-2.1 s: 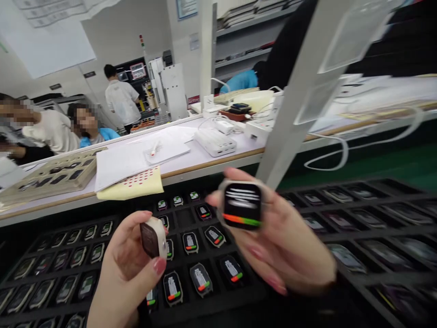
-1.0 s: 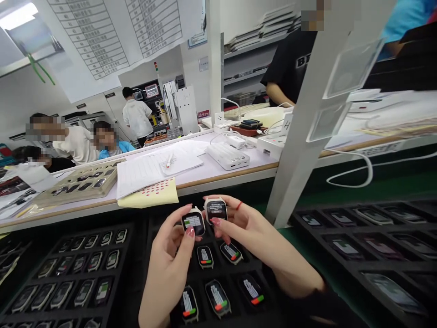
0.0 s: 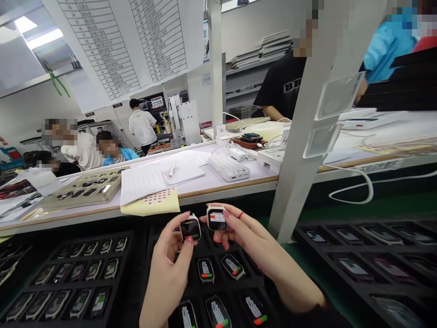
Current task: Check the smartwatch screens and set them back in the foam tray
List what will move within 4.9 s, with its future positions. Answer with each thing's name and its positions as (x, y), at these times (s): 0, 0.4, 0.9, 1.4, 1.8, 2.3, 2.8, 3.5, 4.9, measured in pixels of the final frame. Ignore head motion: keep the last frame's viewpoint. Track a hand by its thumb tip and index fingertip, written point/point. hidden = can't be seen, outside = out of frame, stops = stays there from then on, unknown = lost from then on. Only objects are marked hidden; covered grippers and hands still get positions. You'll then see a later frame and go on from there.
white smartwatch: (190, 230) (187, 228) (182, 227) (179, 228) (182, 228) (180, 228) (178, 229) (180, 228) (177, 231)
left hand: (190, 233)/(184, 212) (186, 232)/(181, 213) (182, 233)/(177, 213) (179, 233)/(173, 213) (182, 234)/(178, 213) (182, 234)/(177, 213) (185, 235)/(176, 214) (184, 233)/(176, 214) (181, 232)/(175, 217)
right hand: (221, 209)/(207, 206) (218, 213)/(210, 207) (221, 211)/(212, 208) (218, 221)/(210, 203) (214, 218)/(210, 209) (229, 204)/(214, 205) (230, 204)/(214, 204) (217, 227)/(208, 205) (209, 230)/(203, 211)

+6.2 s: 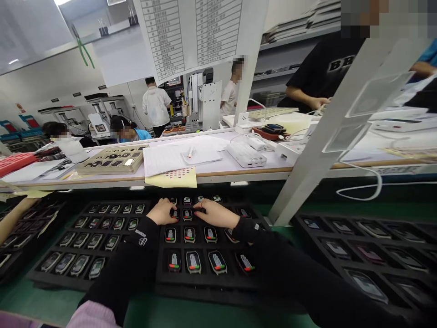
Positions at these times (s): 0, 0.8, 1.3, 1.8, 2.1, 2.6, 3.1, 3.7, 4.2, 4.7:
purple smartwatch: (173, 213) (171, 212) (180, 206) (182, 201) (183, 200) (183, 199) (172, 212) stops
left hand: (177, 216)/(175, 209) (177, 214)/(176, 209) (182, 205)/(181, 203) (181, 197)/(184, 200) (181, 197)/(184, 199) (184, 201)/(184, 195) (176, 209)/(175, 206) (174, 209)/(172, 200) (193, 190)/(192, 185) (191, 191)/(191, 188)
right hand: (193, 213)/(192, 209) (186, 213)/(186, 209) (181, 211)/(181, 209) (183, 202)/(182, 204) (185, 200)/(184, 200) (185, 197)/(183, 196) (199, 192)/(198, 191) (213, 189)/(212, 189) (213, 193)/(215, 192) (207, 192)/(208, 190)

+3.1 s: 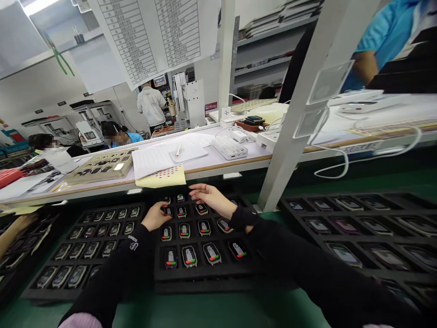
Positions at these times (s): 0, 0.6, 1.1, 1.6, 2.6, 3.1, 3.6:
purple smartwatch: (180, 197) (180, 197) (180, 197) (181, 198) (192, 195) stops
purple smartwatch: (209, 193) (209, 193) (209, 193) (207, 191) (212, 189) (219, 183) (216, 186)
left hand: (170, 209)/(169, 205) (168, 208)/(166, 200) (185, 188)/(184, 184) (184, 189)/(183, 186) (198, 198)/(193, 187) (191, 192)/(191, 185) (190, 192)/(191, 184)
right hand: (190, 189)/(189, 188) (203, 185)/(203, 185) (205, 189)/(207, 187) (200, 189)/(201, 187) (205, 192)/(204, 183) (223, 175)/(210, 177) (212, 184)/(208, 180)

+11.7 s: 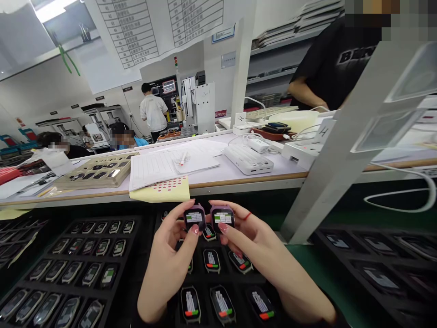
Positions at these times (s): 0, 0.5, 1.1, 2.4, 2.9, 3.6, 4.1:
purple smartwatch: (195, 219) (192, 216) (189, 214) (192, 220) (193, 219) (185, 219) (194, 241)
purple smartwatch: (223, 218) (226, 214) (223, 214) (220, 218) (220, 216) (225, 223) (220, 241)
left hand: (195, 224)/(191, 201) (189, 219)/(188, 199) (190, 219)/(187, 199) (189, 218)/(189, 203) (196, 224)/(191, 203) (193, 225)/(184, 204) (201, 253)/(196, 226)
right hand: (215, 220)/(208, 205) (222, 208)/(213, 198) (230, 204)/(213, 202) (219, 214)/(208, 203) (216, 218)/(209, 201) (215, 233)/(211, 202) (221, 247)/(213, 222)

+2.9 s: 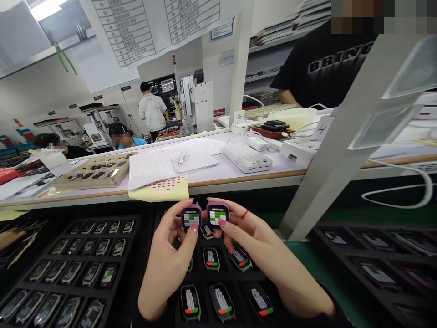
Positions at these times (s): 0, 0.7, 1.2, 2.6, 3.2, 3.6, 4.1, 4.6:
purple smartwatch: (192, 218) (184, 217) (194, 239) stops
purple smartwatch: (218, 215) (223, 222) (219, 239) (202, 237) (202, 237) hidden hidden hidden
white smartwatch: hidden (197, 213) (197, 213) hidden (196, 207) (196, 218) (230, 228) (241, 222)
left hand: (195, 223)/(190, 202) (192, 224)/(183, 203) (200, 251)/(195, 225) (146, 209)/(156, 205) (148, 211)/(156, 205) (151, 212)/(157, 204) (150, 214)/(154, 206) (164, 219)/(168, 209)
right hand: (215, 216)/(208, 200) (214, 231)/(210, 201) (220, 245)/(212, 221) unknown

